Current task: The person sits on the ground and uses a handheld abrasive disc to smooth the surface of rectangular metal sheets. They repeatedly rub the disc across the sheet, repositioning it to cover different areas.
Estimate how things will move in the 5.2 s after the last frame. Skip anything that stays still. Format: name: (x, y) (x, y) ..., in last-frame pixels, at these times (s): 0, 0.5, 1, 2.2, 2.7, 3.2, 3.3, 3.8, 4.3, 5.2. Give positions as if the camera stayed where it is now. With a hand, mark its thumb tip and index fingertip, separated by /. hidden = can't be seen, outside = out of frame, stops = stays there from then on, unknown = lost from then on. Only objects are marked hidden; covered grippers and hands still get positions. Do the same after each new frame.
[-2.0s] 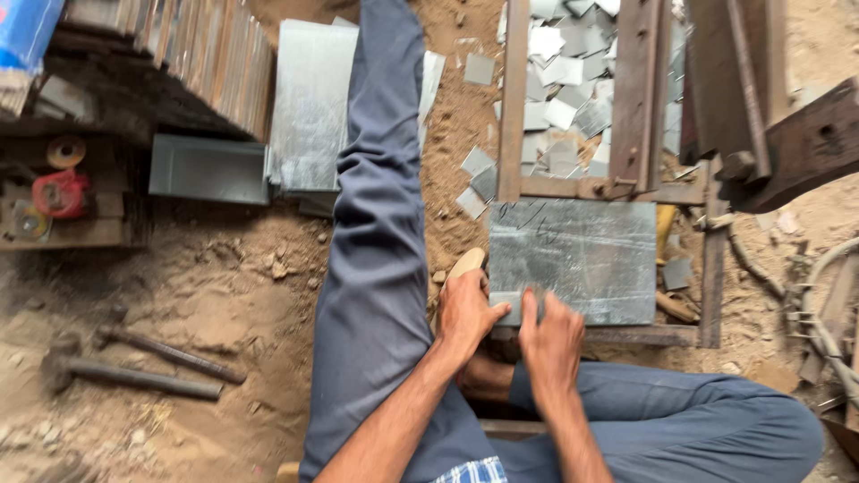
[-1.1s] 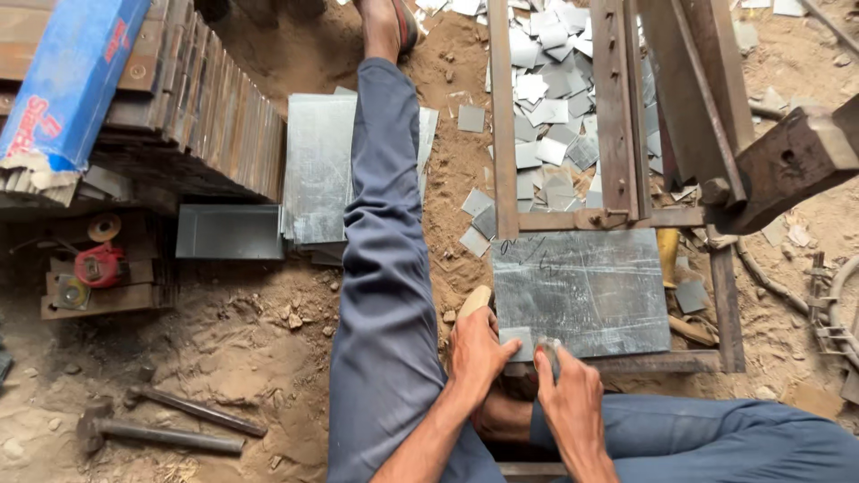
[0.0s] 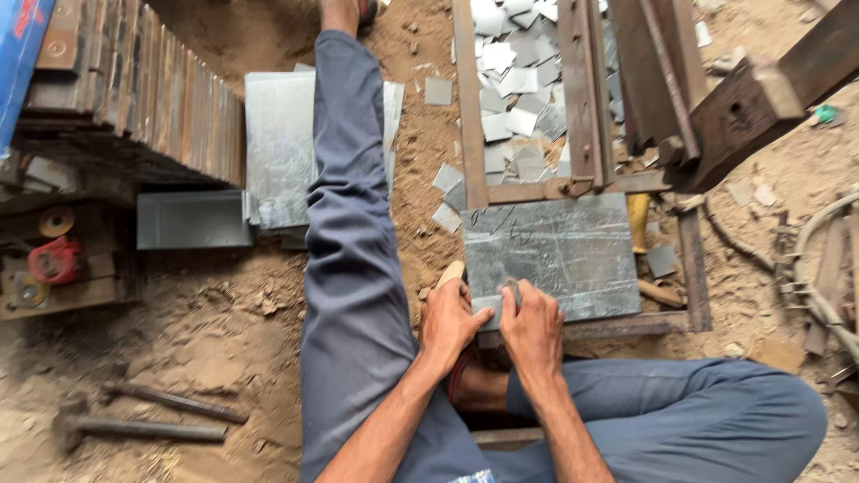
round abrasive disc: (511, 297) (538, 281) (648, 278) (555, 303) (547, 303) (549, 307) (549, 306) (550, 305) (551, 305) (543, 306)
small square metal piece: (486, 311) (490, 315) (495, 318) (493, 317) (488, 317) (493, 323) (493, 324) (496, 326) (493, 317) (489, 318)
right hand: (506, 300)/(517, 310) (529, 265)/(533, 270) (639, 265)/(634, 270) (543, 303)/(547, 291) (537, 302)/(548, 292) (544, 310)/(553, 293) (542, 307)/(554, 290) (541, 301)/(546, 289) (538, 303)/(548, 294) (534, 305)/(539, 297)

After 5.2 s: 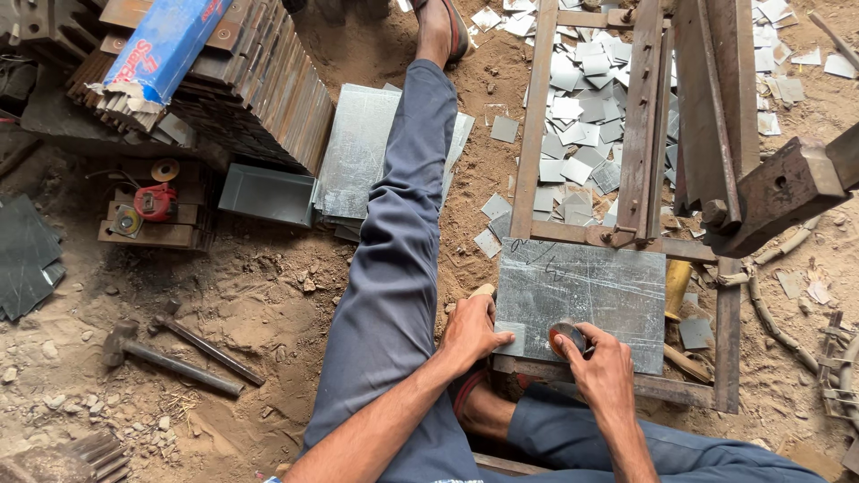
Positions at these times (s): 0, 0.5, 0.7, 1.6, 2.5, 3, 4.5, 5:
round abrasive disc: (566, 339) (566, 340) (566, 342) (564, 342) (575, 335) (559, 330) (601, 324) (606, 324)
left hand: (513, 337)/(490, 322) (513, 337)/(490, 323) (513, 337)/(490, 321) (514, 337)/(491, 322) (511, 337)/(490, 305) (535, 338)/(521, 303) (546, 310)/(545, 317) (549, 313)/(550, 325)
right hand: (558, 336)/(565, 331) (558, 338)/(565, 333) (556, 339)/(564, 334) (553, 342)/(560, 338) (570, 329)/(583, 324) (552, 331)/(556, 324) (601, 322)/(602, 322) (606, 319)/(608, 319)

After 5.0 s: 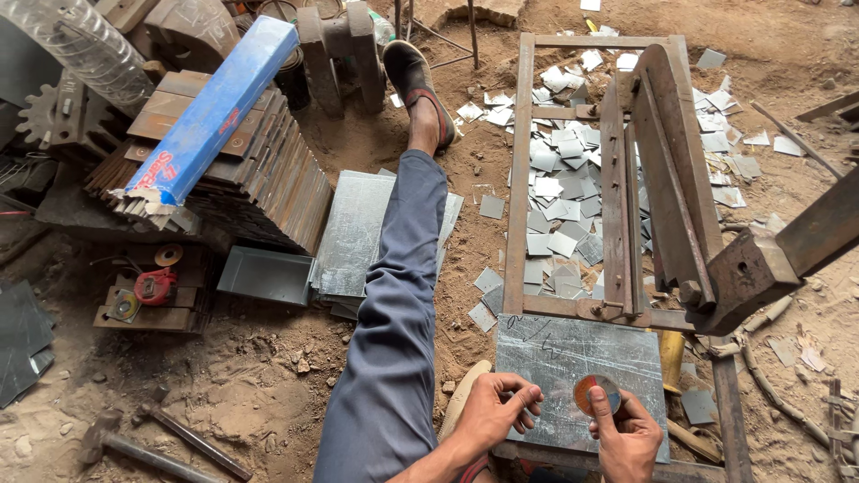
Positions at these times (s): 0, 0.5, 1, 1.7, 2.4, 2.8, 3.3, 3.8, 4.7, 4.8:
left hand: (537, 388)/(539, 401) (544, 402)/(542, 409) (527, 380)/(532, 399) (527, 375)/(534, 381) (536, 389)/(540, 387) (537, 389)/(538, 390) (531, 380)/(533, 384) (528, 374)/(532, 378) (530, 373)/(529, 383) (531, 376)/(529, 386)

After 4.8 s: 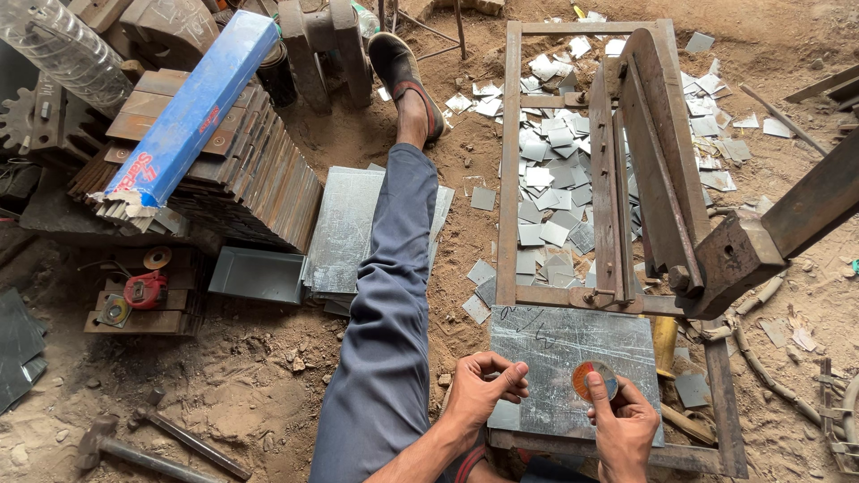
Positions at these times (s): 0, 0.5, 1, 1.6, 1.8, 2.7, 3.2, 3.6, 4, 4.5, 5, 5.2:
round abrasive disc: (595, 381) (593, 382) (594, 380) (594, 380) (594, 380) (590, 377) (584, 377) (607, 369) (616, 378) stops
left hand: (523, 366)/(521, 376) (525, 367)/(520, 375) (524, 368)/(518, 376) (519, 362)/(520, 371) (516, 358)/(517, 372) (525, 371)/(530, 362) (520, 355)/(521, 351) (675, 317)/(660, 294) (751, 292)/(731, 262) (739, 275)/(709, 238) (720, 290)/(698, 267) (710, 285)/(710, 272)
right hand: (591, 378)/(592, 377) (591, 378)/(593, 376) (592, 378)/(592, 377) (593, 377)/(592, 375) (593, 377)/(592, 376) (591, 374)/(590, 373) (583, 366)/(581, 367) (607, 361)/(599, 362) (614, 368)/(605, 368) (623, 368)/(612, 369) stops

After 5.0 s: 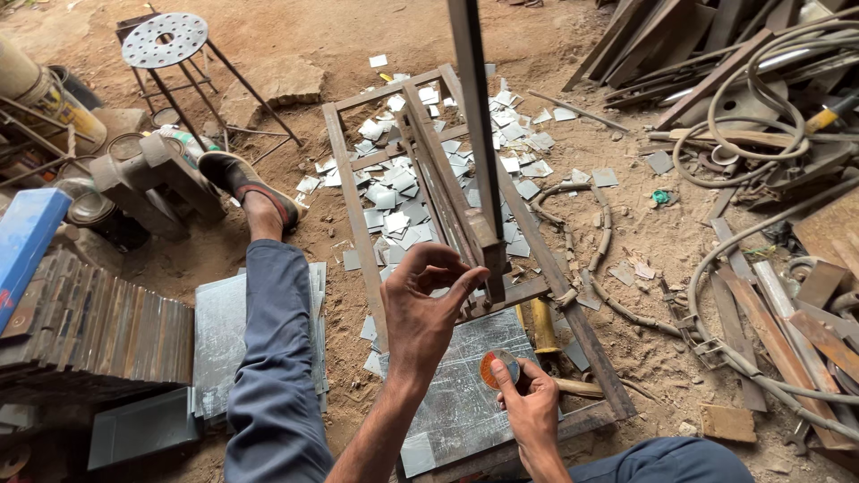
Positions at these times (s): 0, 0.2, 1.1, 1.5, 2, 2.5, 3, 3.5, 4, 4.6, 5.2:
round abrasive disc: (501, 370) (498, 368) (493, 367) (495, 366) (498, 365) (499, 355) (487, 372) (503, 369) (413, 426) (382, 443) (375, 456)
left hand: (483, 277)/(465, 265) (476, 276)/(474, 265) (491, 263)/(482, 259) (489, 262)/(473, 260) (487, 273)/(468, 269) (405, 324)/(408, 320) (395, 430)/(367, 403) (410, 459)/(391, 451) (419, 461)/(401, 469) (413, 464)/(407, 466) (420, 463)/(407, 465)
right hand: (495, 364)/(493, 369) (493, 363)/(493, 367) (487, 363)/(489, 365) (489, 362)/(490, 364) (493, 360)/(492, 362) (497, 351)/(497, 353) (479, 379)/(484, 371) (495, 371)/(505, 363) (415, 435)/(407, 425) (398, 471)/(378, 442) (411, 452)/(385, 440)

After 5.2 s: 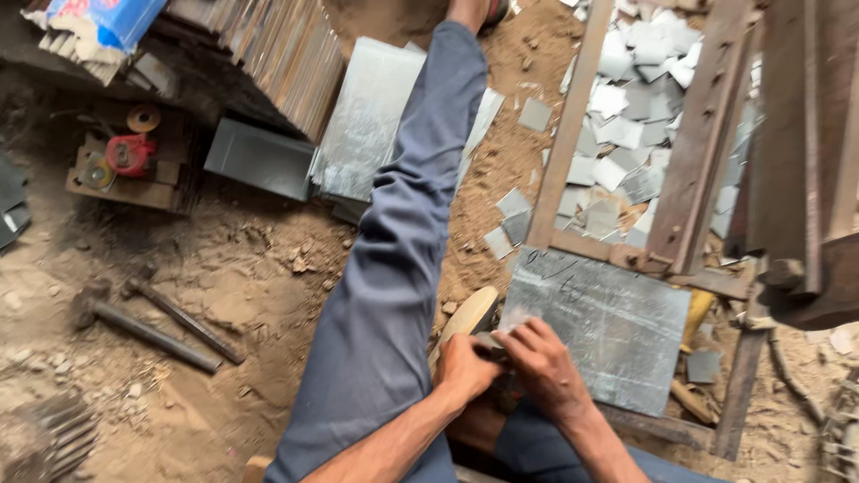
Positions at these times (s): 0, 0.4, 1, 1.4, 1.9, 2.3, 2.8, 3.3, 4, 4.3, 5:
round abrasive disc: (491, 339) (490, 339) (496, 342) (499, 336) (524, 339) (506, 337) (508, 337) (632, 365) (702, 361) (704, 365) (615, 385)
small square metal piece: hidden hidden hidden hidden (509, 346) (510, 349) (510, 353) (510, 356) (484, 354) (480, 340) (502, 210)
scratched rectangular metal sheet: (593, 329) (593, 329) (593, 329) (593, 329) (593, 329) (593, 329) (593, 329) (593, 329) (592, 340) (590, 348) (575, 299)
left hand: (515, 364)/(494, 352) (512, 362)/(482, 343) (514, 364)/(493, 352) (516, 360)/(498, 351) (513, 358)/(489, 347) (513, 360)/(486, 346) (515, 363)/(497, 351) (516, 366)/(488, 352) (491, 352)/(491, 348) (484, 337)/(486, 334) (506, 202)/(501, 189)
right hand: (528, 361)/(512, 336) (530, 363)/(510, 337) (525, 365)/(509, 338) (530, 361)/(519, 337) (528, 351)/(516, 333) (522, 351)/(507, 327) (521, 350)/(508, 331) (626, 370)/(636, 365) (697, 363)/(693, 360) (692, 370)/(698, 364) (615, 389)/(607, 377)

